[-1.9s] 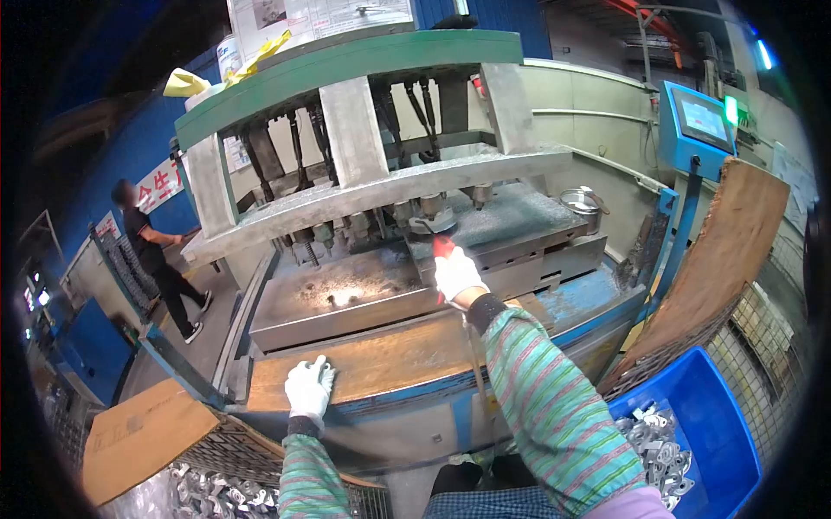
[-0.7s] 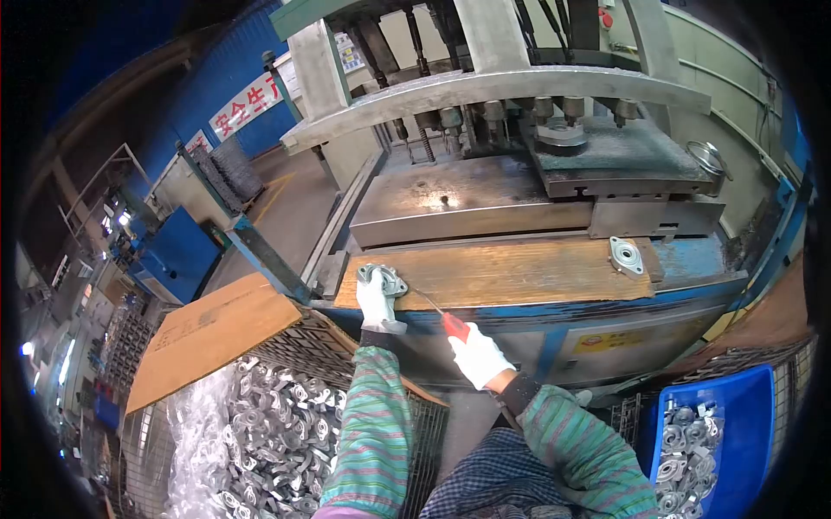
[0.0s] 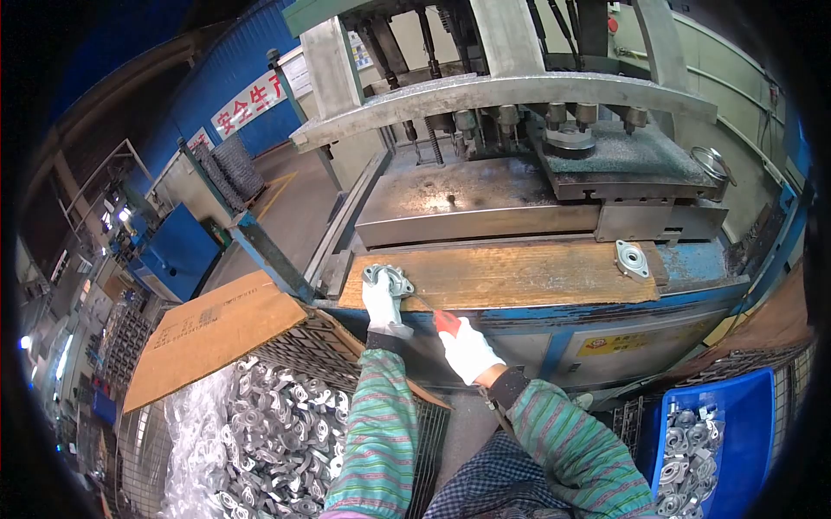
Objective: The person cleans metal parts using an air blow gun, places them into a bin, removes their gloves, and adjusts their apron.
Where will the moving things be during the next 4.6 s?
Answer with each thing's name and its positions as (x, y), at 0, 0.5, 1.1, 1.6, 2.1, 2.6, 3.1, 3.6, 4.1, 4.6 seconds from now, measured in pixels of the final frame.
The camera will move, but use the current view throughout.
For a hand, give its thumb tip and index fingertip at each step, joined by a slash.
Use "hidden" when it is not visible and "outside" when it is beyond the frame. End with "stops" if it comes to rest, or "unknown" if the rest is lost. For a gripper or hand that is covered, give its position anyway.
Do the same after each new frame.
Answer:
red air blow gun: (448, 323) (446, 321) (444, 309) (440, 307) (436, 305) (415, 301) (414, 304) (413, 295) (544, 275) (596, 170)

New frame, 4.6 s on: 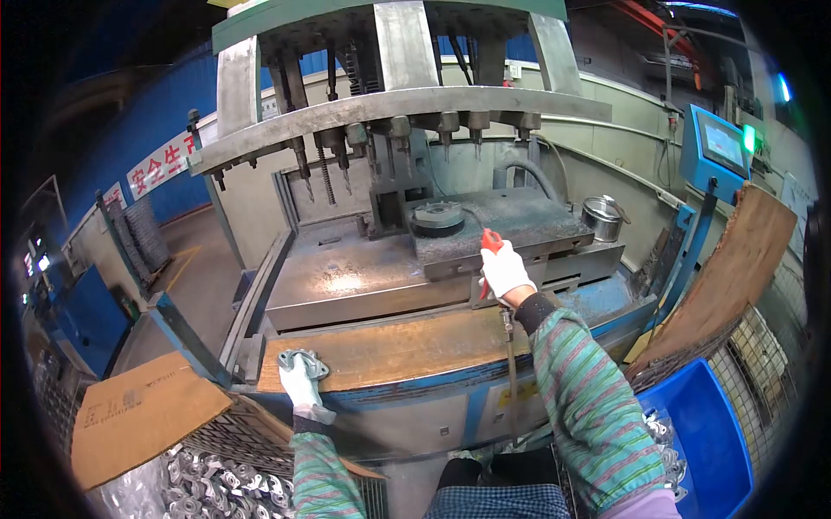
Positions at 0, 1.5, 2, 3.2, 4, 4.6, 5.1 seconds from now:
red air blow gun: (491, 241) (357, 288) (367, 400) (363, 386) (331, 380) (328, 371) (564, 309)
right hand: (482, 251)/(491, 249) (354, 304)/(364, 298) (367, 410)/(375, 401) (361, 397)/(372, 385) (331, 390)/(341, 380) (329, 382)/(338, 372) (553, 317)/(562, 301)

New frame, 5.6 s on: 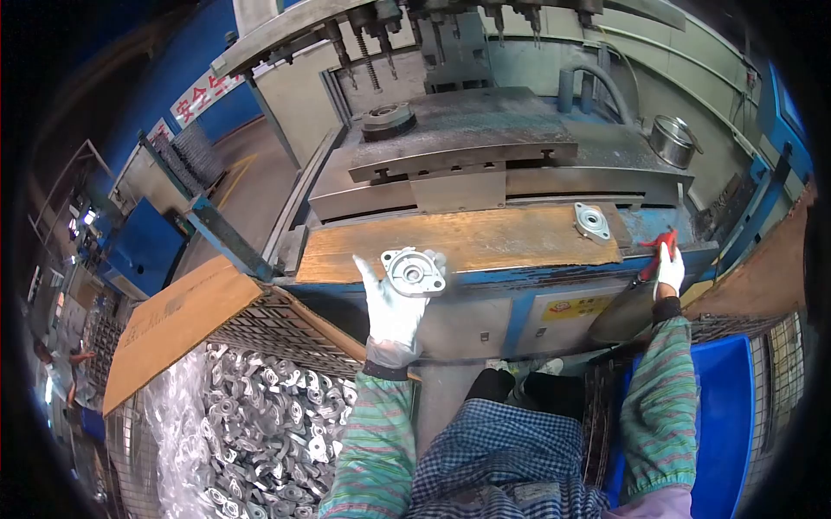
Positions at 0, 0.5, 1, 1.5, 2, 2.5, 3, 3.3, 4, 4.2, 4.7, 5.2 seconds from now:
red air blow gun: (666, 243) (664, 250) (664, 250) (663, 246) (614, 259) (495, 299) (490, 286) (487, 280) (450, 264) (474, 269) (583, 315) (583, 329)
silver metal flange part: (413, 272) (534, 292) (610, 337) (560, 273) (423, 243) (415, 246) (416, 245) (416, 246) (412, 247) (415, 246) (643, 360) hidden
left hand: (358, 259)/(413, 252) (508, 259)/(539, 270) (606, 303)/(614, 315) (543, 240)/(566, 250) (425, 238)/(409, 223) (415, 239)/(402, 229) (418, 241)/(403, 228) (417, 241)/(402, 227) (415, 243)/(401, 231) (416, 243)/(405, 231) (650, 353)/(653, 341) (688, 373)/(692, 363)
right hand: (664, 244)/(668, 240) (590, 318)/(585, 298) (615, 347)/(622, 328) (662, 257)/(690, 258) (608, 267)/(619, 242) (496, 309)/(501, 301) (489, 295)/(495, 290) (486, 290)/(492, 283) (451, 273)/(458, 266) (475, 280)/(479, 266) (577, 323)/(577, 306) (578, 331)/(583, 320)

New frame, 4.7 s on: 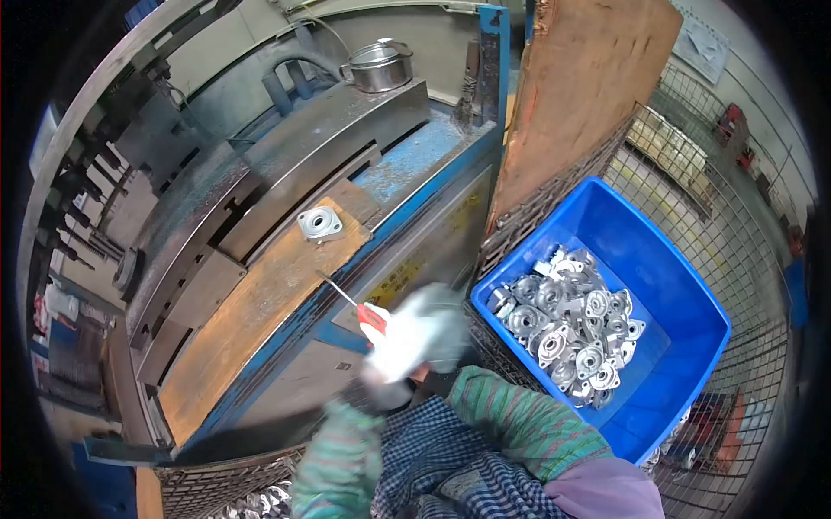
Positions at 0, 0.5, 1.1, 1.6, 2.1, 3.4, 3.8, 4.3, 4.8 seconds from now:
red air blow gun: (370, 317) (383, 324) (371, 320) (289, 371) (239, 393) (226, 381) (232, 394) (225, 383) (203, 405)
silver metal flange part: (319, 223) (319, 223) (320, 219) (203, 352) (200, 381) stops
left hand: (446, 320)/(445, 301) (517, 300)/(520, 281) (326, 238)/(319, 206) (199, 351)/(186, 339) (188, 382)/(185, 376) stops
right hand: (364, 332)/(357, 314) (376, 334)/(380, 316) (370, 334)/(373, 312) (300, 380)/(296, 351) (252, 400)/(256, 382) (240, 387)/(247, 372) (247, 399)/(256, 382) (238, 388)/(248, 373) (217, 410)/(225, 393)

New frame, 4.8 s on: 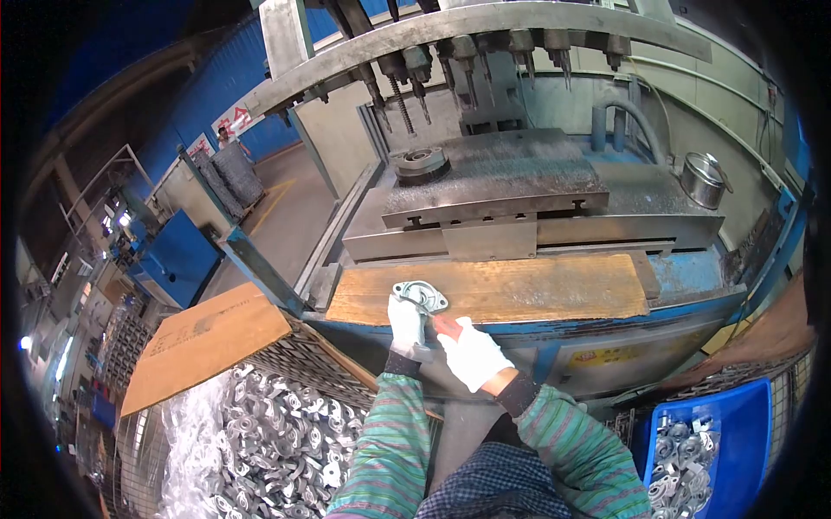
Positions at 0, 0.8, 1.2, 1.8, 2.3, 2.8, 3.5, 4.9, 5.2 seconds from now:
red air blow gun: (447, 326) (451, 323) (513, 337) (517, 343) (484, 348) (481, 344) (480, 343) (478, 331) (479, 338)
silver metal flange part: (421, 297) (420, 297) (428, 297) (443, 297) (420, 296) stops
left hand: (418, 288)/(418, 285) (418, 295)/(416, 286) (454, 279)/(436, 256) (449, 272)/(438, 252) (418, 292)/(414, 283) stops
right hand: (444, 337)/(458, 330) (448, 335)/(462, 328) (505, 348)/(512, 337) (513, 353)/(520, 344) (481, 360)/(494, 354) (478, 355)/(489, 350) (478, 355)/(489, 349) (475, 342)/(487, 336) (477, 349)/(489, 342)

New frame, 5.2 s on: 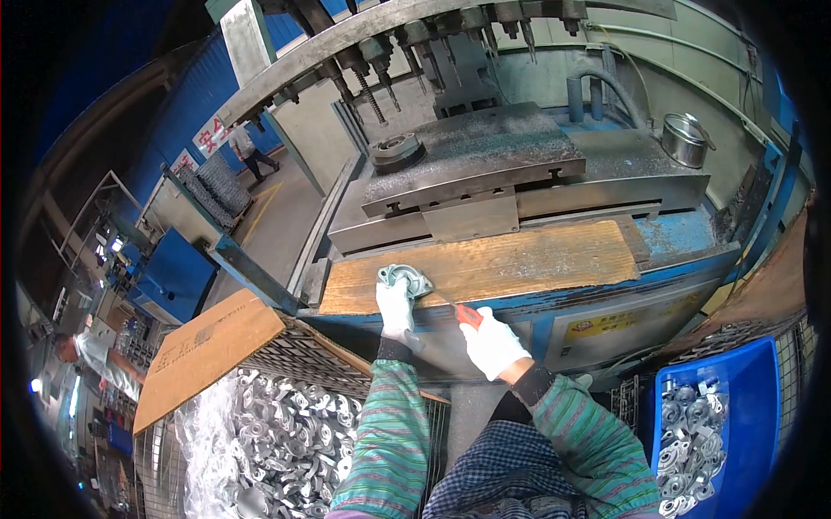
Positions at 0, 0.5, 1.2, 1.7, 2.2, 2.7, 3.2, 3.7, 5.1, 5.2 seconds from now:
red air blow gun: (467, 315) (465, 307) (432, 304) (431, 304) (432, 301) (430, 306) (430, 308) (430, 296) (466, 311) (467, 311)
right hand: (465, 326)/(478, 319) (463, 318)/(475, 312) (430, 316)/(444, 308) (430, 314)/(443, 308) (430, 311)/(443, 304) (430, 318)/(445, 310) (430, 319)/(444, 311) (429, 307)/(441, 299) (464, 321)/(476, 313) (464, 321)/(476, 313)

